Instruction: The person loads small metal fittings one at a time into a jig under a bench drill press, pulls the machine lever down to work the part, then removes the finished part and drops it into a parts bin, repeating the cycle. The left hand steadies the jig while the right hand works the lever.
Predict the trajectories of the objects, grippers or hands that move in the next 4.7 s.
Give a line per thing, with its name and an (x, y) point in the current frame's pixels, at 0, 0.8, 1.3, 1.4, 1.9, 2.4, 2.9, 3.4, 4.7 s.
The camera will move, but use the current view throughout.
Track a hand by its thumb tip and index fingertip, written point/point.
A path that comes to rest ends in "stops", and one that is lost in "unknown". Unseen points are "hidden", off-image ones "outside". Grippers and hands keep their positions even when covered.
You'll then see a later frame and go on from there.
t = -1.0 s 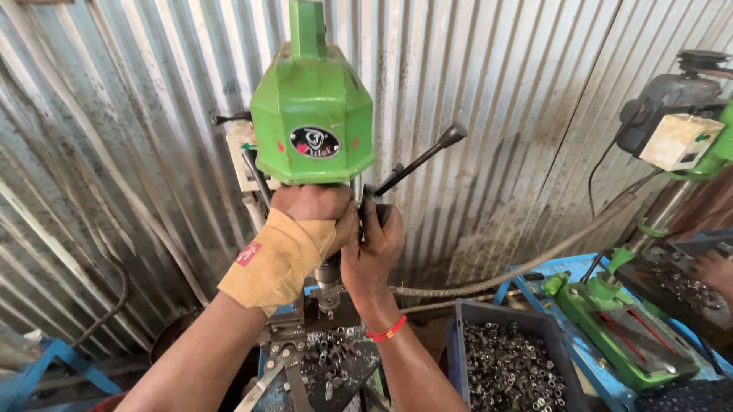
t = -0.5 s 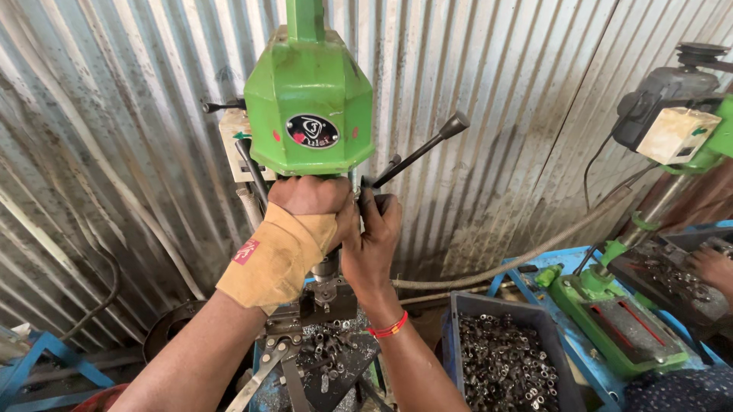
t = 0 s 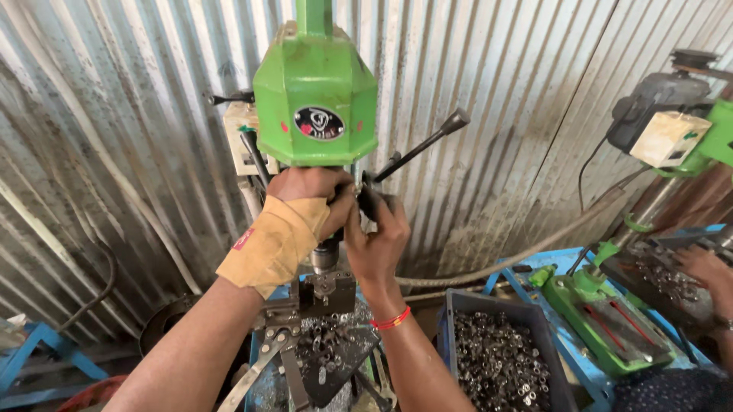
black drill press feed lever: (420, 148) (420, 148) (420, 148) (420, 148) (420, 148) (420, 148) (420, 148) (425, 198) (415, 222)
flat steel jig clamp handle: (249, 380) (249, 380) (249, 377) (247, 381) (254, 371) (251, 367) (252, 345) stops
small dark metal fitting: hidden hidden hidden (349, 340) (329, 313) (331, 301) hidden hidden hidden
left hand: (352, 191)/(349, 187) (361, 185)/(351, 189) (267, 357)/(256, 336) (258, 376)/(243, 353) (255, 378)/(237, 363) (233, 363)/(218, 344) (240, 315)/(230, 318) stops
right hand: (354, 201)/(365, 183) (354, 192)/(356, 184) (353, 328)/(357, 319) (344, 344)/(349, 332) (336, 319)/(336, 307) (340, 307)/(343, 294) (420, 115)/(390, 125) (520, 166)/(475, 204) (509, 237)/(466, 264)

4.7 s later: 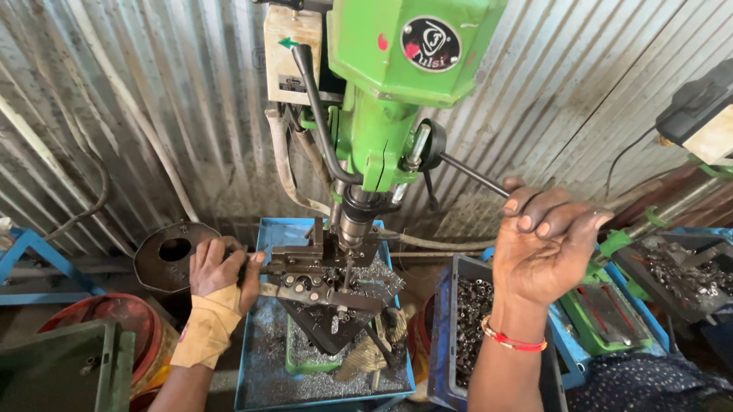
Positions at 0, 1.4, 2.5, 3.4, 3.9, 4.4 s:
black drill press feed lever: (500, 191) (514, 102) (514, 102) (514, 102) (514, 102) (506, 148)
flat steel jig clamp handle: (266, 290) (276, 319) (273, 325) (261, 319) (266, 288) (267, 288)
small dark metal fitting: hidden hidden (358, 284) (352, 260) hidden hidden
left hand: (260, 257)/(248, 256) (273, 345)/(263, 331) (269, 351)/(255, 336) (253, 332)/(240, 318) (261, 259)/(253, 261) (259, 259)/(254, 258)
right hand: (608, 226)/(541, 246) (362, 358)/(361, 351) (359, 291)/(358, 280) (356, 264)/(356, 259) (481, 102)/(443, 98) (667, 141)/(578, 149)

